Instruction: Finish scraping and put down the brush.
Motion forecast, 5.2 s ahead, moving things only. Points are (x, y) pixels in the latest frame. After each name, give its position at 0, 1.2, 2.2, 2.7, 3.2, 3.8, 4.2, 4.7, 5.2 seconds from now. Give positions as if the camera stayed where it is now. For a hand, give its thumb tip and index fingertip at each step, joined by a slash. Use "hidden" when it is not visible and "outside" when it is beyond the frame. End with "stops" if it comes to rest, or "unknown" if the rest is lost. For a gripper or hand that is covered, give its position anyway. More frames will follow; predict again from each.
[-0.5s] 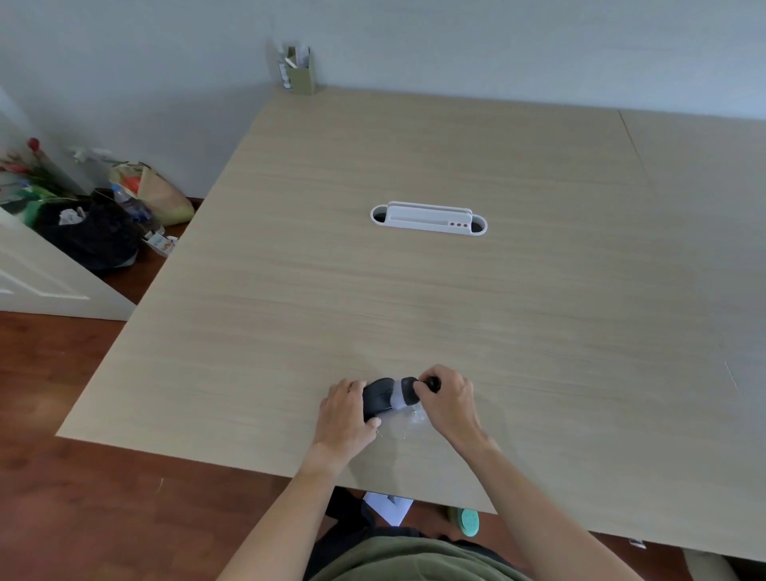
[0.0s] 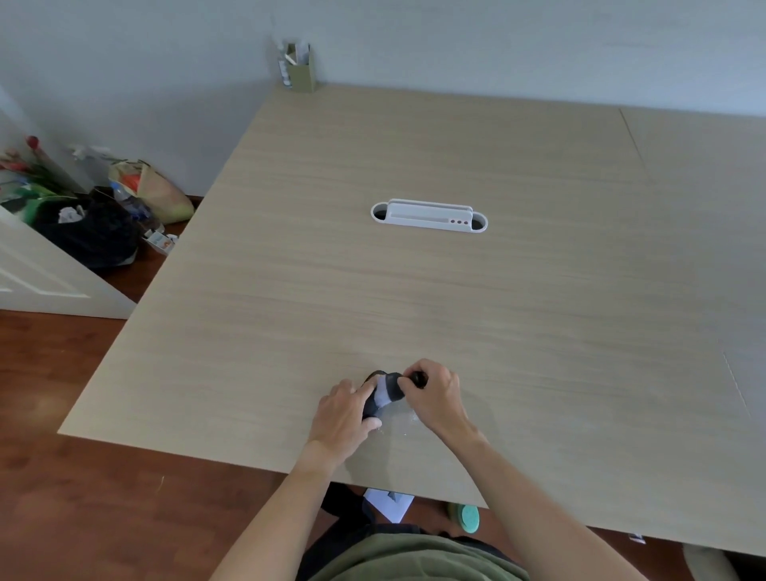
black computer mouse: (373, 395) (381, 393) (376, 390) (379, 388) (380, 388) (380, 387) (386, 392) (399, 391) (402, 395)
small black cleaning brush: (397, 385) (403, 395) (388, 396) (401, 390) (397, 397) (426, 380) (430, 378) (427, 383) (456, 379)
left hand: (379, 420)/(376, 377) (365, 403)/(397, 373) (358, 395)/(367, 371) (364, 406)/(365, 372) (355, 409)/(360, 380) (351, 399)/(362, 376) (353, 396)/(387, 360) (400, 410)/(399, 364) (400, 416)/(403, 367)
right hand: (409, 381)/(407, 384) (414, 390)/(413, 392) (394, 395)/(397, 396) (408, 387)/(412, 389) (405, 402)/(412, 401) (427, 380)/(434, 388) (431, 381)/(438, 388) (438, 393)/(435, 392) (465, 386)/(457, 382)

